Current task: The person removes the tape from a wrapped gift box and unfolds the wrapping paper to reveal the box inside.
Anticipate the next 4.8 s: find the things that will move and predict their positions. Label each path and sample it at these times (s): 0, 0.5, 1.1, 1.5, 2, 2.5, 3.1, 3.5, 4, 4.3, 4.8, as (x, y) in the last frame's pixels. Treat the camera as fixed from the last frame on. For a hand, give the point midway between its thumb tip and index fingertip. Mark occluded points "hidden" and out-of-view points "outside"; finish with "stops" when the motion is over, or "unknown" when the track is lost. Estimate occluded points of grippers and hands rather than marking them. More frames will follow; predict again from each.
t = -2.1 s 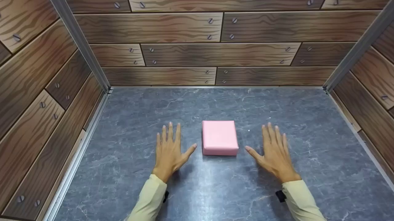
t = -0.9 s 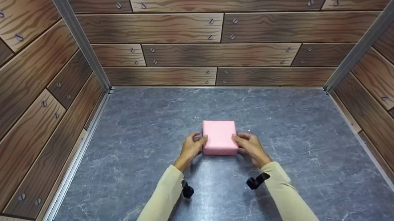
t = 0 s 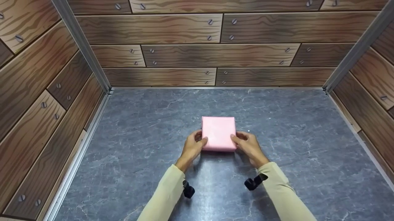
left hand: (211, 136) (211, 135) (209, 132) (206, 131) (205, 128) (204, 130) (206, 132) (207, 136) (208, 141) (208, 143) (209, 144)
right hand: (238, 137) (238, 135) (239, 136) (243, 136) (243, 133) (242, 134) (240, 132) (236, 137) (236, 141) (236, 143) (237, 145)

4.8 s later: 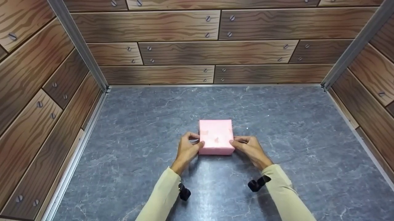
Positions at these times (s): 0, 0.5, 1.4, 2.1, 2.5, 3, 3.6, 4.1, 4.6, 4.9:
left hand: (208, 142) (208, 142) (208, 136) (227, 139) stops
right hand: (235, 143) (236, 143) (239, 140) (237, 133) (233, 133) (234, 132) (235, 132) (236, 132) (238, 132) (240, 133)

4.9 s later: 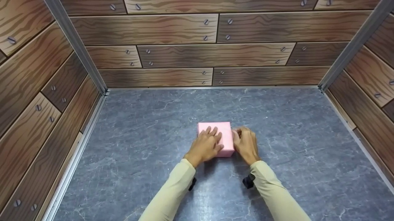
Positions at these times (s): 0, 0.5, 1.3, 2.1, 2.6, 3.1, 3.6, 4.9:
right hand: (238, 135) (240, 135) (241, 135) (244, 136) (247, 136) (244, 135) (232, 144) (231, 146)

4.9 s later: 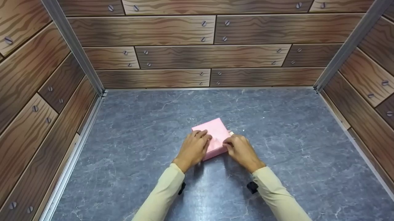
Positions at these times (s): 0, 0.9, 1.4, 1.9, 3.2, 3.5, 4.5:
right hand: (229, 146) (228, 146) (226, 145) (226, 144) (228, 142) (228, 142) (222, 139)

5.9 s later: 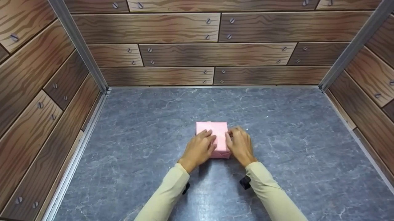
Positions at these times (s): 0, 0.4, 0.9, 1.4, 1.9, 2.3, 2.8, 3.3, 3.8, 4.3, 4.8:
right hand: (232, 136) (237, 136) (239, 136) (241, 137) (242, 137) (244, 138) (244, 139) (245, 140) (245, 138) (236, 137) (229, 146)

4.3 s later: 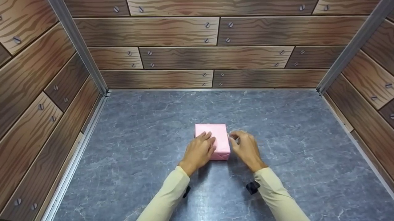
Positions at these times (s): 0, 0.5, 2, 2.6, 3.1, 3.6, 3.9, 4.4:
right hand: (235, 139) (228, 148) (228, 150) (227, 148) (226, 146) (228, 143) stops

